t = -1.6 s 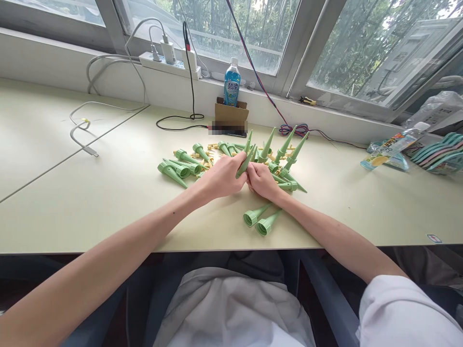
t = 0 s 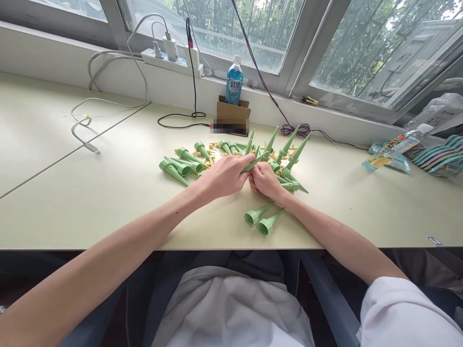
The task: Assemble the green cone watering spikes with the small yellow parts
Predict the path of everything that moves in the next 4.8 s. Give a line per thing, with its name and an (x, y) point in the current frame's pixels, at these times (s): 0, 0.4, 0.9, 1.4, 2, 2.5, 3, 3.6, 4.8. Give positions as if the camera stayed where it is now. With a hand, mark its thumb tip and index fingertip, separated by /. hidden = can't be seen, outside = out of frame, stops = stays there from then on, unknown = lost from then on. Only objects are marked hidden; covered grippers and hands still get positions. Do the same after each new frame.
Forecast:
right hand: (248, 161)/(255, 180) (248, 162)/(255, 179) (248, 162)/(254, 180) (249, 164)/(254, 179) (248, 165)/(254, 180) (249, 166)/(255, 180) (248, 166)/(255, 180) (248, 168)/(254, 180) (250, 172)/(255, 179)

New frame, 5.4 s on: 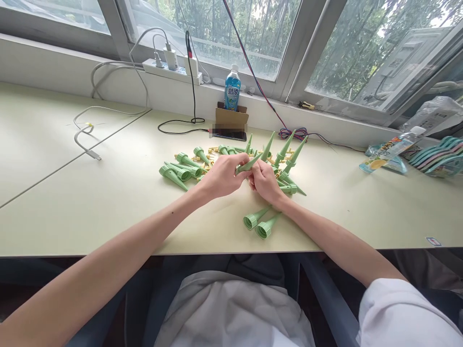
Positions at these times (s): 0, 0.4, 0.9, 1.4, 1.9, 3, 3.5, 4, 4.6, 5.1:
green cone watering spike: (246, 166) (241, 157) (245, 158) (245, 157) (244, 159) (253, 165) (241, 159) (246, 157) (239, 159) (243, 160)
left hand: (250, 171)/(245, 173) (255, 157)/(242, 168) (250, 166)/(242, 170) (254, 167)/(246, 171) (255, 156)/(248, 168) (254, 173)/(242, 178) (252, 153)/(245, 167) (255, 166)/(239, 171) (250, 154)/(245, 166) (253, 157)/(245, 169)
right hand: (251, 158)/(252, 173) (252, 159)/(249, 170) (253, 158)/(251, 176) (251, 156)/(252, 176) (259, 156)/(255, 172) (255, 156)/(259, 181) (250, 160)/(248, 175) (250, 157)/(256, 180) (249, 161)/(247, 173) (252, 163)/(252, 179)

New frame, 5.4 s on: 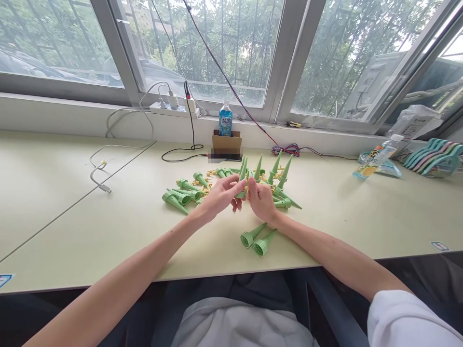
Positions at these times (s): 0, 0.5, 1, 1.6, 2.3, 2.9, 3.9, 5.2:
green cone watering spike: (242, 179) (246, 183) (246, 184) (234, 178) (237, 178) (242, 182) (239, 183) (242, 192)
left hand: (250, 183)/(239, 191) (251, 191)/(244, 196) (250, 190)/(244, 198) (242, 174)/(239, 187) (245, 178)/(235, 189) (244, 186)/(237, 192) (247, 178)/(244, 184) (251, 189)/(245, 183)
right hand: (251, 179)/(251, 203) (247, 178)/(251, 205) (246, 185)/(249, 199) (242, 181)/(240, 185) (243, 181)/(247, 193) (241, 183)/(249, 194) (247, 178)/(248, 191) (246, 180)/(249, 192)

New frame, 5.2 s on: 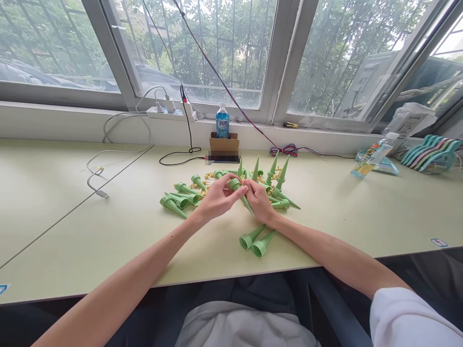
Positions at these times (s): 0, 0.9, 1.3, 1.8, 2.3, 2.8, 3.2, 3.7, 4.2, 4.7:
left hand: (249, 191)/(242, 185) (249, 193)/(245, 187) (248, 193)/(244, 190) (247, 193)/(244, 190) (247, 193)/(244, 190) (247, 193)/(243, 192) (247, 191)/(242, 192) (241, 184)/(240, 189) (243, 184)/(239, 179) (245, 188)/(234, 193)

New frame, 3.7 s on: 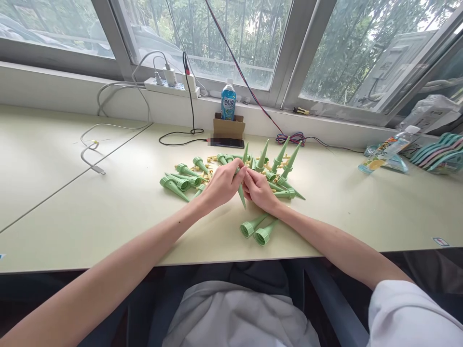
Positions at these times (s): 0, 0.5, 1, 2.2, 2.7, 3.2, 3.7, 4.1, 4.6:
green cone watering spike: (240, 185) (238, 178) (243, 173) (245, 171) (246, 175) (244, 169) stops
left hand: (246, 168)/(244, 174) (247, 168)/(243, 163) (249, 173)/(237, 178) (246, 165)/(244, 175) (248, 171)/(241, 175) (251, 176)/(243, 179) (251, 177)/(247, 176) (250, 178)/(250, 174) (249, 179)/(250, 176)
right hand: (243, 171)/(246, 184) (245, 167)/(248, 182) (252, 164)/(253, 179) (250, 165)/(251, 179) stops

